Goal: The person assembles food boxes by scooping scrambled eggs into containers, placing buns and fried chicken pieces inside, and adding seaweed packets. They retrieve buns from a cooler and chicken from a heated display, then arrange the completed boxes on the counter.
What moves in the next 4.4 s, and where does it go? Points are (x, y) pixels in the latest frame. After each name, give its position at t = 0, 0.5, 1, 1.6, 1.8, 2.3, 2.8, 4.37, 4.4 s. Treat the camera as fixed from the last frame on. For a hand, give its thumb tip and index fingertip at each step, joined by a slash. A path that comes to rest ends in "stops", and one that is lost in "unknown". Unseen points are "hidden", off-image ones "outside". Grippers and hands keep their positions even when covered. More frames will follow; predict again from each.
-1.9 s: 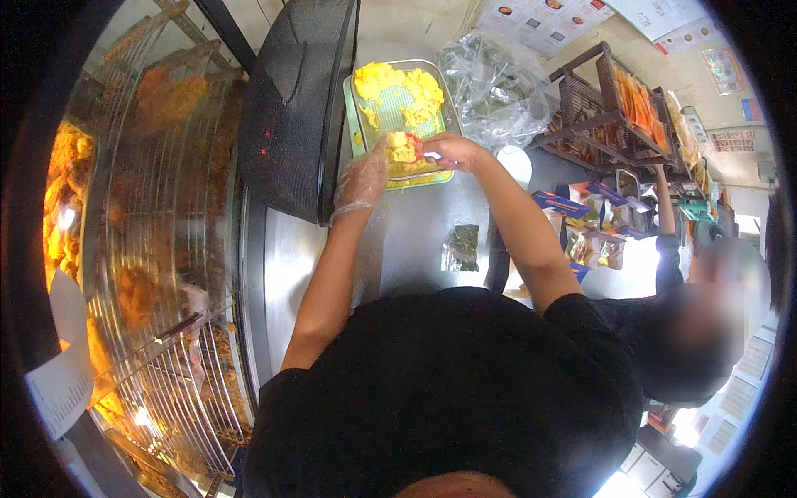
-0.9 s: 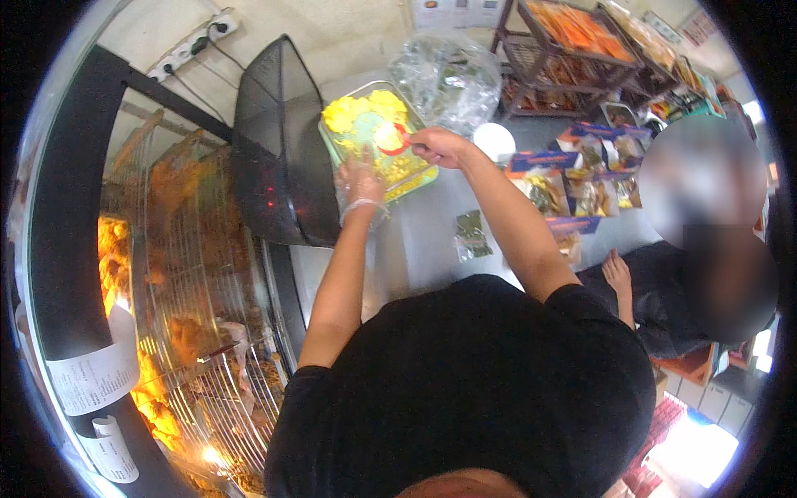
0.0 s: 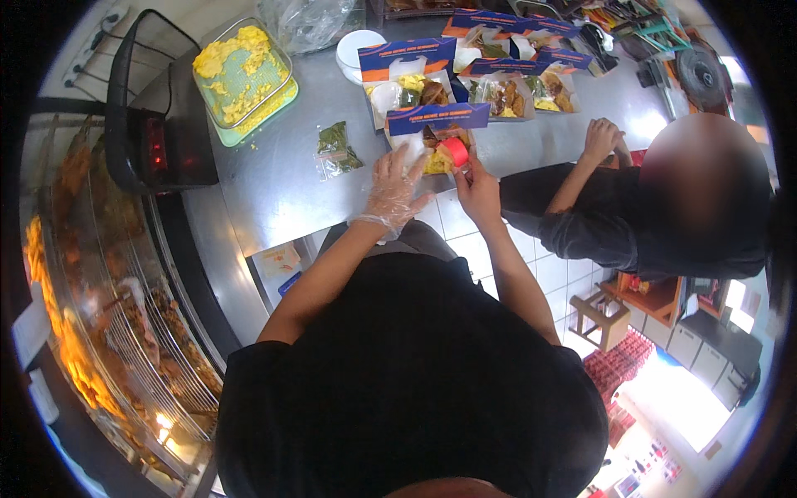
red scoop with metal handle: (456, 153) (457, 154) (384, 175) (233, 58) stops
portion of scrambled egg: (436, 162) (430, 159) (426, 163) (419, 168) stops
left hand: (430, 196)/(425, 160) (437, 187)/(433, 165) (322, 189)/(323, 182) (252, 225)/(254, 219) (259, 220)/(260, 216) (263, 206)/(268, 203) (281, 292)/(276, 278) (418, 179)/(408, 172) (426, 172)/(416, 166)
right hand: (455, 173)/(466, 159) (463, 160)/(460, 167) (402, 179)/(401, 190) (290, 157)/(298, 141) (332, 173)/(330, 156) outside (458, 30)/(453, 17) (489, 116)/(484, 110) (475, 111)/(468, 106)

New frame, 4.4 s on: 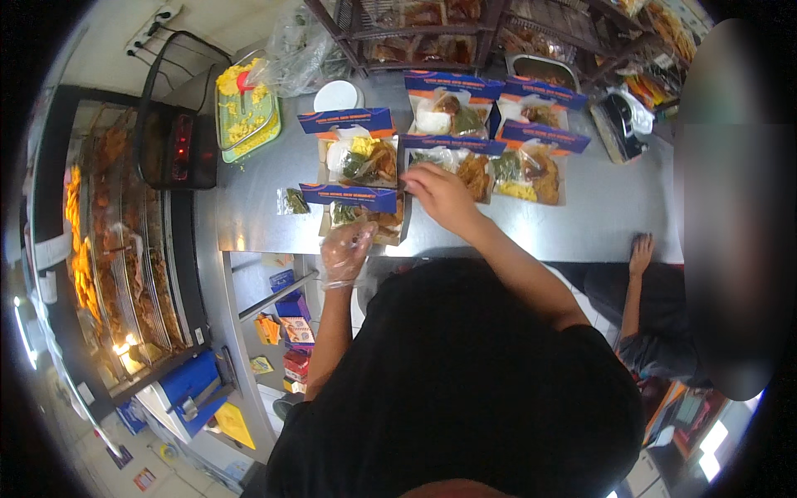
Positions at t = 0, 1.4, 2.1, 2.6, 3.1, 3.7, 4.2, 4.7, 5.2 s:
brown sauce packet: hidden (595, 168) (611, 174) hidden hidden hidden hidden hidden hidden
brown sauce packet: hidden hidden hidden hidden hidden (649, 56) (654, 96) (388, 226) (391, 223)
left hand: (363, 230)/(355, 222) (319, 261)/(318, 251) (566, 225)/(578, 213) (498, 208)/(501, 205) (489, 207)/(493, 204) (474, 214)/(476, 211) (409, 255)/(414, 248) (331, 267)/(335, 253) (403, 261)/(407, 230)
right hand: (416, 184)/(410, 177) (610, 189)/(611, 190) (654, 86)/(658, 85) (631, 52)/(637, 49) (649, 68)/(655, 68) (634, 51)/(643, 65) (664, 109)/(663, 108) (407, 230)/(412, 231) (501, 169)/(512, 173)

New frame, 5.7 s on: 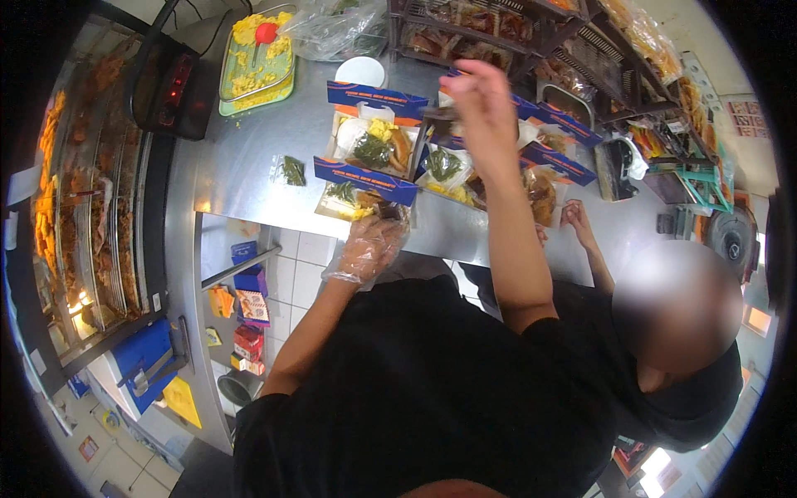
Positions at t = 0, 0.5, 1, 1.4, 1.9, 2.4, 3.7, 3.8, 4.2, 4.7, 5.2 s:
long paper receipt: hidden hidden hidden hidden hidden (489, 99) (480, 187) hidden hidden hidden hidden
red and white cardboard food box: hidden hidden hidden hidden hidden hidden hidden hidden hidden (244, 379) (257, 367)
left hand: (393, 245)/(399, 230) (282, 301)/(280, 296) (270, 384)/(280, 371) (227, 354)/(238, 338) (190, 303)/(203, 289) (226, 245)/(240, 246) (101, 232)/(111, 214) (127, 234)/(137, 220) (235, 321)/(241, 313) (400, 360)/(412, 351) (356, 362)/(362, 351)
right hand: (462, 82)/(468, 67) (418, 178)/(421, 161) (235, 316)/(253, 315) (81, 240)/(74, 222) unknown

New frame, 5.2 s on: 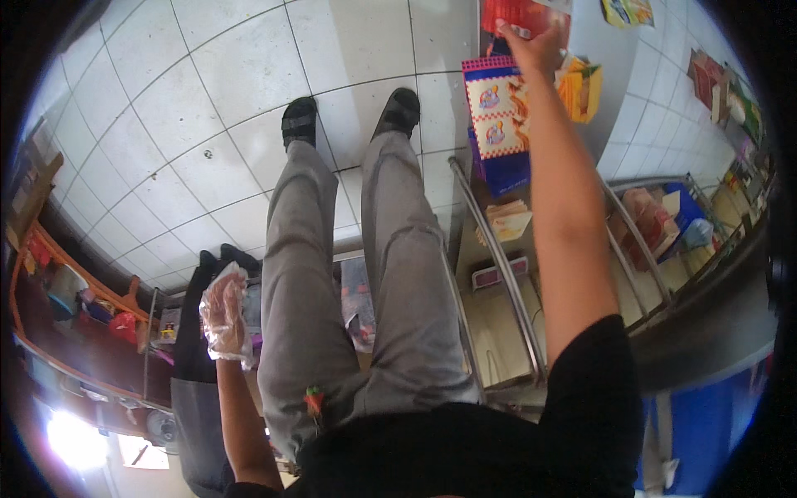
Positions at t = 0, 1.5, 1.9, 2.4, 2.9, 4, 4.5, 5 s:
red and white cardboard food box: (523, 20) outside outside outside (506, 452) (550, 416) stops
left hand: (229, 285)/(236, 277) (540, 440)/(579, 472) (467, 373)/(500, 459) (463, 459)/(489, 479) (509, 417)/(536, 401) (699, 407)/(694, 377) unknown
right hand: (501, 22)/(545, 16) (522, 477)/(529, 463) (497, 444)/(501, 443) (522, 402)/(534, 395) (504, 386)/(504, 375) (666, 496)/(669, 492) (706, 351)/(712, 346) (676, 359)/(690, 355)

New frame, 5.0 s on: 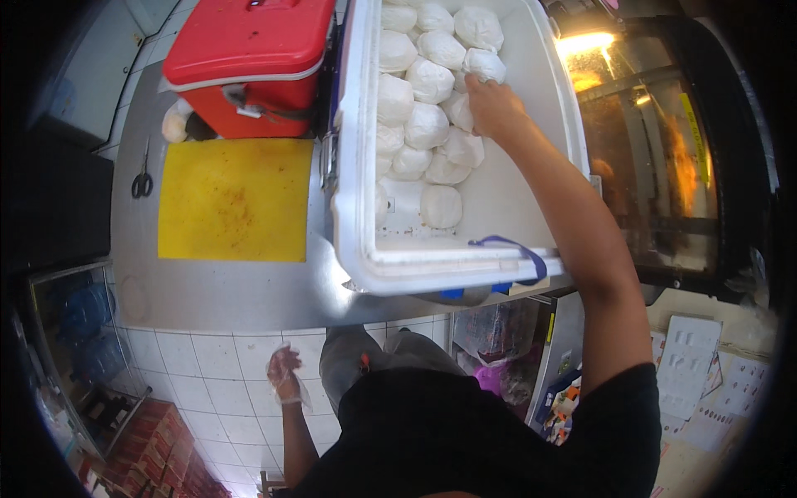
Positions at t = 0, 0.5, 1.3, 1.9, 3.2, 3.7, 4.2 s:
short curled paper receipt: (721, 244) (721, 244) (721, 244) (721, 244) (698, 243) (708, 235) hidden
white paper-wrapped bun: (441, 207) (419, 208) (520, 350) (537, 281) hidden hidden hidden
left hand: (280, 352)/(288, 347) (278, 363)/(285, 361) (432, 329)/(434, 313) (491, 270)/(475, 251) (666, 255)/(672, 234) (590, 262)/(591, 246) (566, 265)/(565, 253)
right hand: (472, 127)/(474, 88) (436, 222)/(427, 212) (519, 362)/(536, 315) (543, 269)/(542, 259) (711, 254)/(738, 260) (711, 237)/(739, 251) unknown

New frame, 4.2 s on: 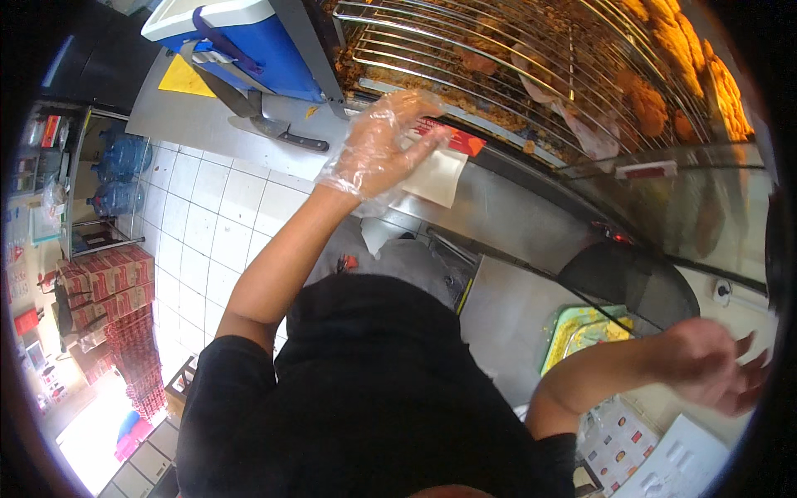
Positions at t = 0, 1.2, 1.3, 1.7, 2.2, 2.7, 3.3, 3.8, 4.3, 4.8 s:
red and white cardboard food box: (433, 166) (433, 166) (433, 166) (433, 166) (420, 151) (398, 128) (400, 136) (423, 157) stops
fried chicken piece: hidden (591, 45) (610, 72) (451, 177) (448, 176) (440, 176) stops
left hand: (440, 133)/(438, 111) (492, 38)/(488, 13) (494, 62)/(493, 36) (412, 160)/(416, 162) (413, 158)/(403, 145) (387, 139)/(387, 124) (394, 163)/(389, 144) (433, 186)/(419, 174) (321, 173)/(317, 166) (213, 146)/(217, 146)

